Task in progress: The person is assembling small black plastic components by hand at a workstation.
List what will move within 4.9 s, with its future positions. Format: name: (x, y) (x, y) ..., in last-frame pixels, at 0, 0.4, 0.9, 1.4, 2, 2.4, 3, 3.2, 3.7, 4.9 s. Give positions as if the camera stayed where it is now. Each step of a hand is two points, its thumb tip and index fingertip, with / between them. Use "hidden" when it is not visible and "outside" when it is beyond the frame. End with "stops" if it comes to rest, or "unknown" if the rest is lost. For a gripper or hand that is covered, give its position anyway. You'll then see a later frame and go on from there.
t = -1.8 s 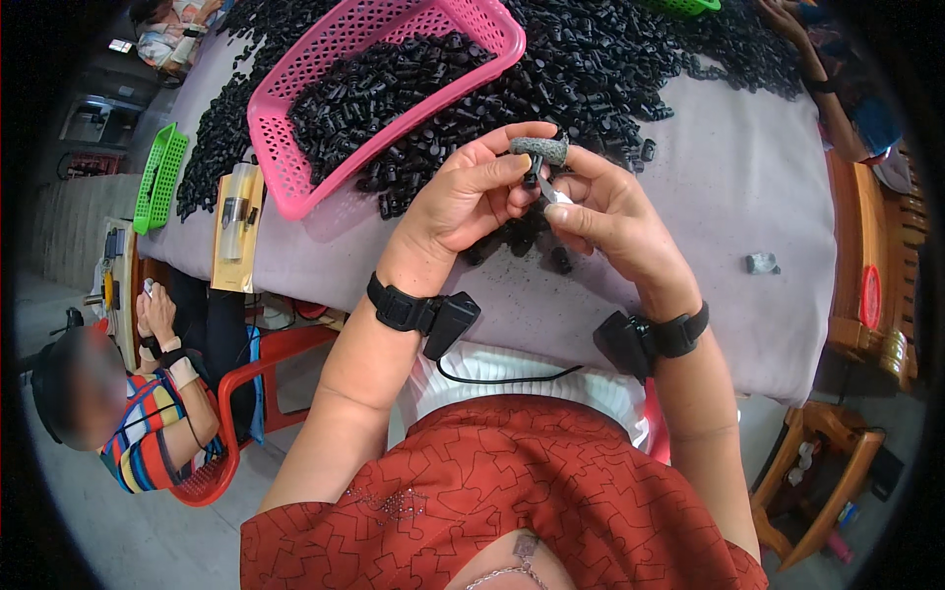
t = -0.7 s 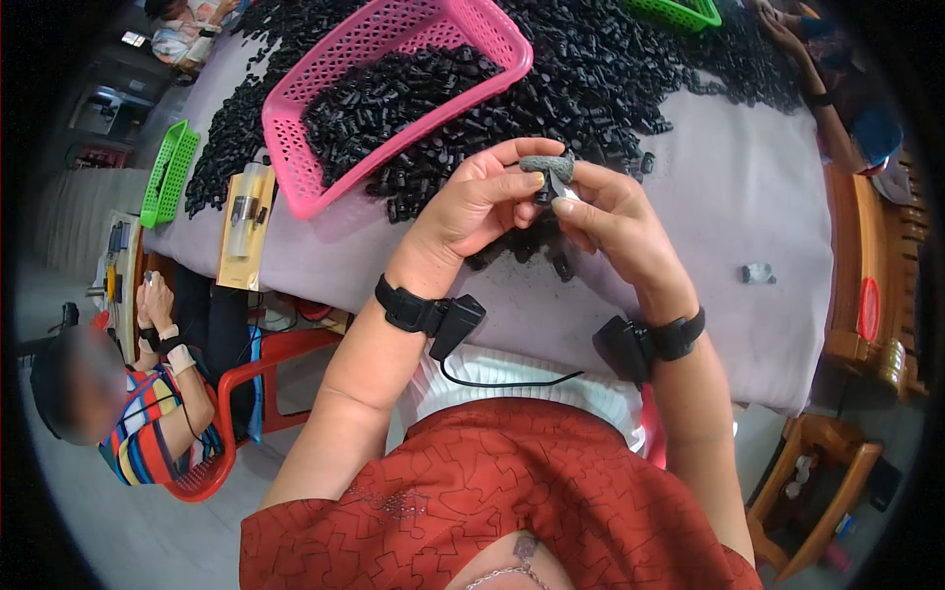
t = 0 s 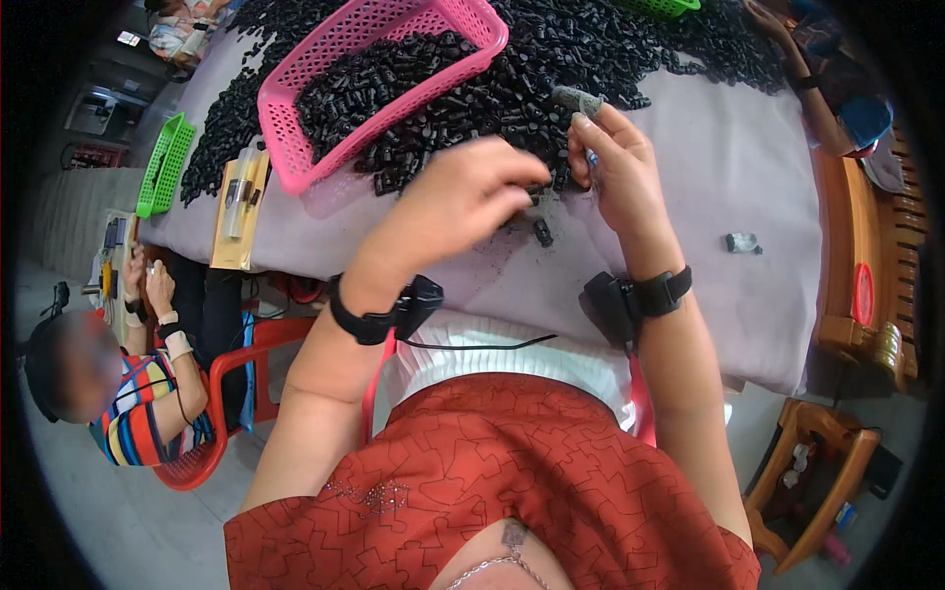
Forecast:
small trimming knife: (589, 152) (585, 142) (555, 145) (559, 143) (536, 167) (536, 168) (550, 150) (560, 139) (557, 142) (534, 167)
small black plastic part: (542, 232) (553, 232) (531, 137) (504, 122) (514, 138) (514, 144) (511, 136) (505, 132) (497, 128) (512, 144)
left hand: (521, 197)/(541, 174) (538, 231)/(548, 217) (525, 140)/(531, 125) (496, 120)/(517, 105) (508, 130)/(528, 111) (508, 133)/(532, 115) (501, 133)/(526, 117) (499, 127)/(519, 118) (486, 116)/(512, 109) (505, 132)/(526, 112)
right hand: (576, 115)/(564, 108) (574, 118)/(563, 111) (539, 149)/(534, 140) (549, 142)/(541, 128) (522, 172)/(516, 126) (525, 171)/(513, 132) (537, 152)/(527, 134) (550, 138)/(541, 130) (547, 141)/(540, 138) (523, 171)/(512, 134)

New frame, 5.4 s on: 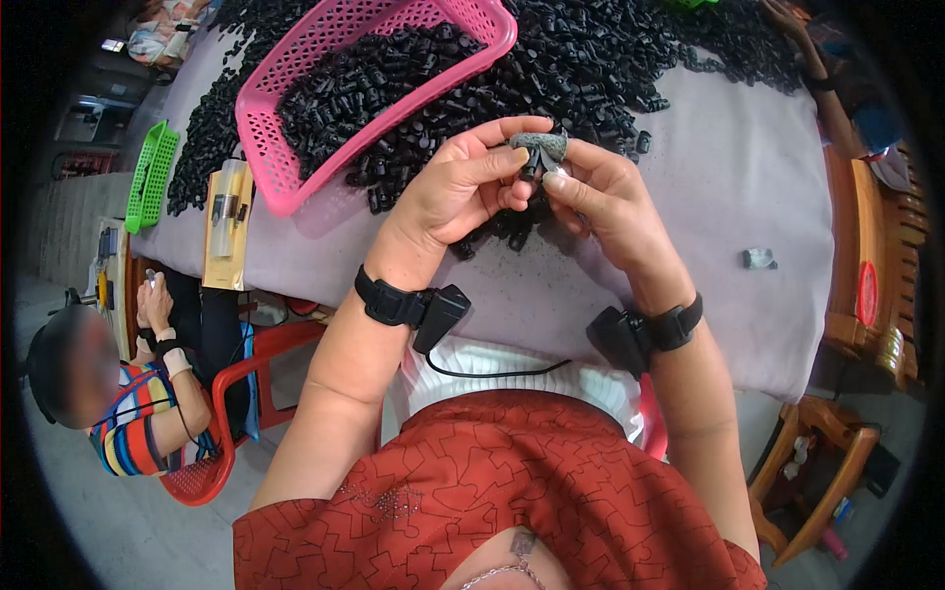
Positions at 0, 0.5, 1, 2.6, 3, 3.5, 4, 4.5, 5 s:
small trimming knife: (558, 173) (552, 185) (549, 188) (582, 148) (580, 140) (582, 142) (584, 144) (566, 153) (549, 173)
left hand: (520, 150)/(549, 123) (519, 147)/(544, 120) (514, 146)/(546, 120) (503, 152)/(498, 131) (508, 160)/(512, 141) (513, 164)/(513, 144) (516, 162)/(517, 144) (496, 122)/(524, 116) (502, 131)/(528, 107)
right hand: (544, 174)/(528, 149) (541, 191)/(524, 157) (540, 194)/(522, 150) (574, 142)/(562, 139) (569, 143)/(567, 154) unknown

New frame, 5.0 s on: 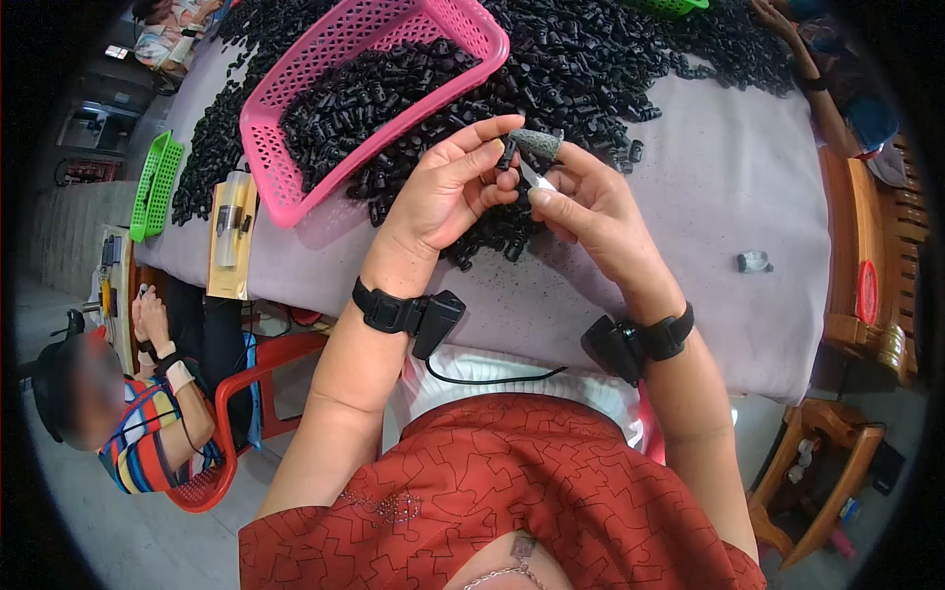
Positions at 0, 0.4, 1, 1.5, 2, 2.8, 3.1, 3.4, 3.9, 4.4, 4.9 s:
small trimming knife: (540, 184) (538, 187) (537, 189) (538, 189) (538, 191) (566, 159) (562, 162) (562, 163) (551, 175) (537, 189) (537, 187)
left hand: (495, 144)/(520, 120) (502, 149)/(528, 127) (503, 149)/(529, 128) (507, 153)/(531, 129) (502, 152)/(532, 130) (479, 138)/(505, 121) (478, 135)/(506, 120) (475, 131)/(505, 122) (489, 142)/(513, 119) (503, 153)/(528, 124) (501, 151)/(529, 126)
right hand: (534, 192)/(522, 153) (531, 195)/(520, 152) (531, 196)/(518, 153) (534, 195)/(518, 159) (532, 197)/(519, 158) (558, 159)/(556, 165) (554, 162)/(555, 174) (552, 164)/(555, 178) (541, 179)/(531, 156) (532, 201)/(518, 151) (531, 200)/(517, 150)

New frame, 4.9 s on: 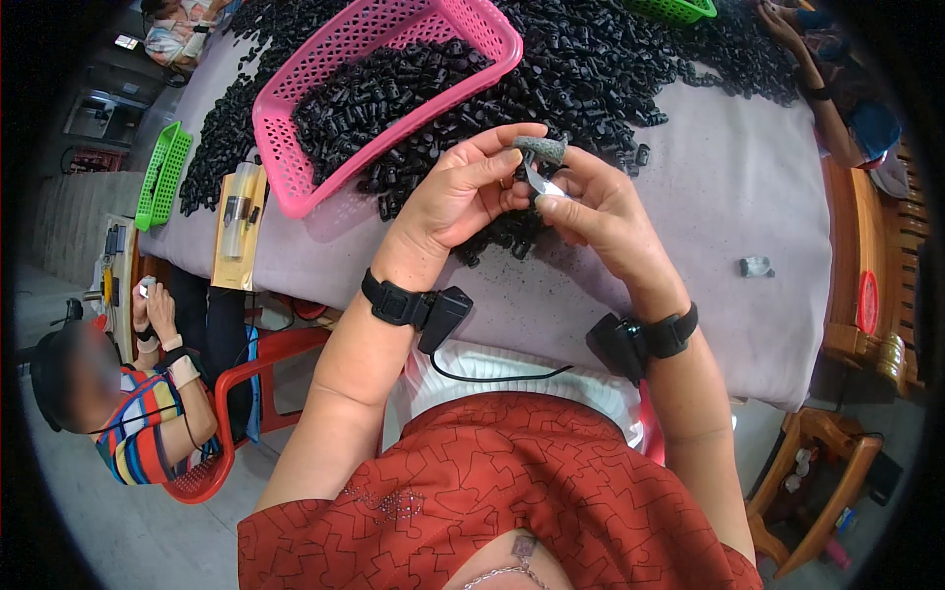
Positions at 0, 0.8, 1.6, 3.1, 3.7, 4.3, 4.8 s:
small trimming knife: (548, 189) (549, 190) (551, 195) (582, 159) (580, 162) stops
small black plastic part: (523, 165) (525, 167) (524, 168) (365, 89) hidden hidden hidden
small black plastic part: hidden hidden hidden hidden hidden (527, 157) (557, 166)
left hand: (514, 152)/(541, 129) (516, 154)/(542, 129) (512, 155)/(544, 132) (374, 88)/(375, 61) (502, 162)/(509, 148) (517, 146)/(533, 137) (541, 170)/(546, 158)
right hand: (542, 201)/(529, 152) (542, 202)/(530, 162) (543, 207)/(529, 161) (570, 156)/(564, 154) (570, 159)/(571, 168) (565, 172)/(556, 162) (561, 177)/(556, 151)

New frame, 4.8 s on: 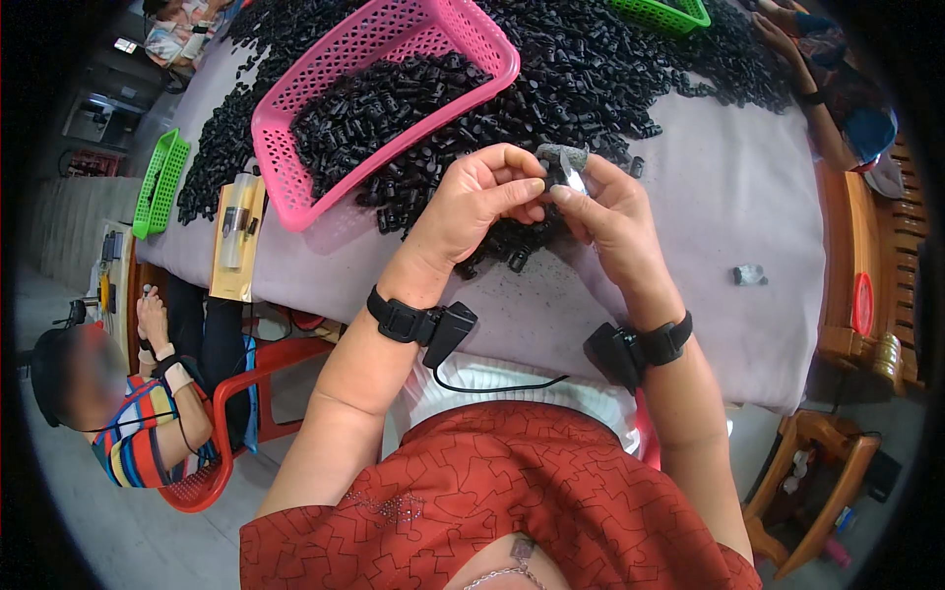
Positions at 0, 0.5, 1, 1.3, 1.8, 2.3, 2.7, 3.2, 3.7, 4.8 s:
small trimming knife: (574, 181) (552, 196) (546, 203) (548, 202) (556, 193) (549, 201) (555, 196) (568, 180) (569, 177) (547, 202)
small black plastic part: (552, 178) (523, 161) (531, 178) (530, 175) (529, 175) (530, 178) (530, 179) (532, 175) (513, 160) (524, 178)
left hand: (536, 182)/(541, 171) (509, 154)/(516, 149) (512, 167)/(530, 162) (510, 165)/(530, 161) (514, 164)/(530, 161) (512, 169)/(530, 164) (515, 170)/(531, 168) (517, 173)/(537, 158) (497, 150)/(519, 140) (513, 166)/(531, 147)
right hand: (556, 189)/(551, 164) (542, 207)/(537, 163) (538, 212)/(530, 164) (543, 211)/(531, 161) (547, 203)/(535, 163) (544, 210)/(531, 163) (549, 205)/(533, 165) (562, 185)/(547, 153) (562, 182)/(553, 172) (541, 214)/(528, 165)

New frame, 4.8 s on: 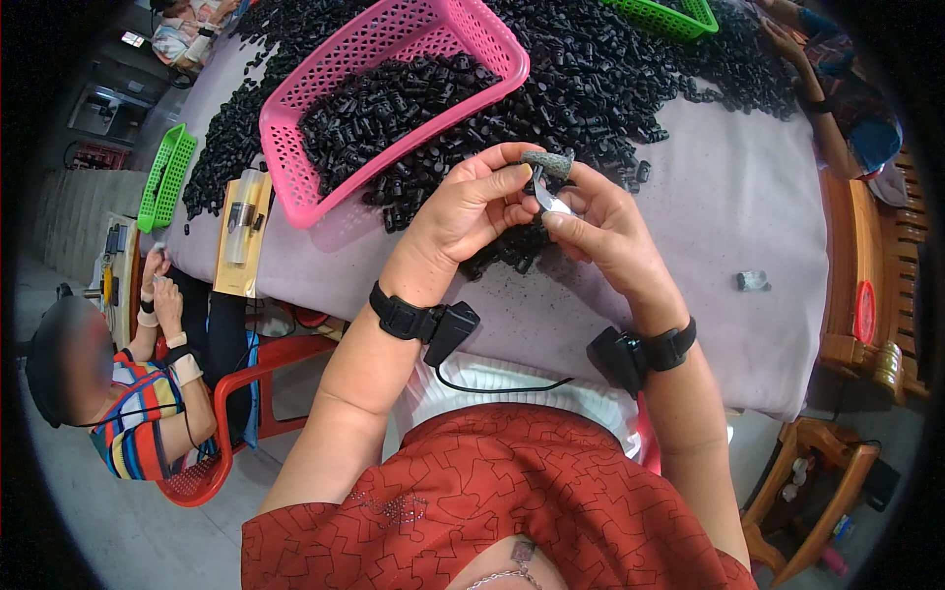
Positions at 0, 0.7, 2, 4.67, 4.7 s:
small trimming knife: (554, 205) (554, 206) (551, 169) stops
left hand: (521, 168)/(538, 149) (522, 165)/(539, 148) outside outside/(657, 585) outside/(650, 564)
right hand: (548, 216)/(536, 167) (546, 218)/(532, 168) (544, 182)/(539, 165) stops

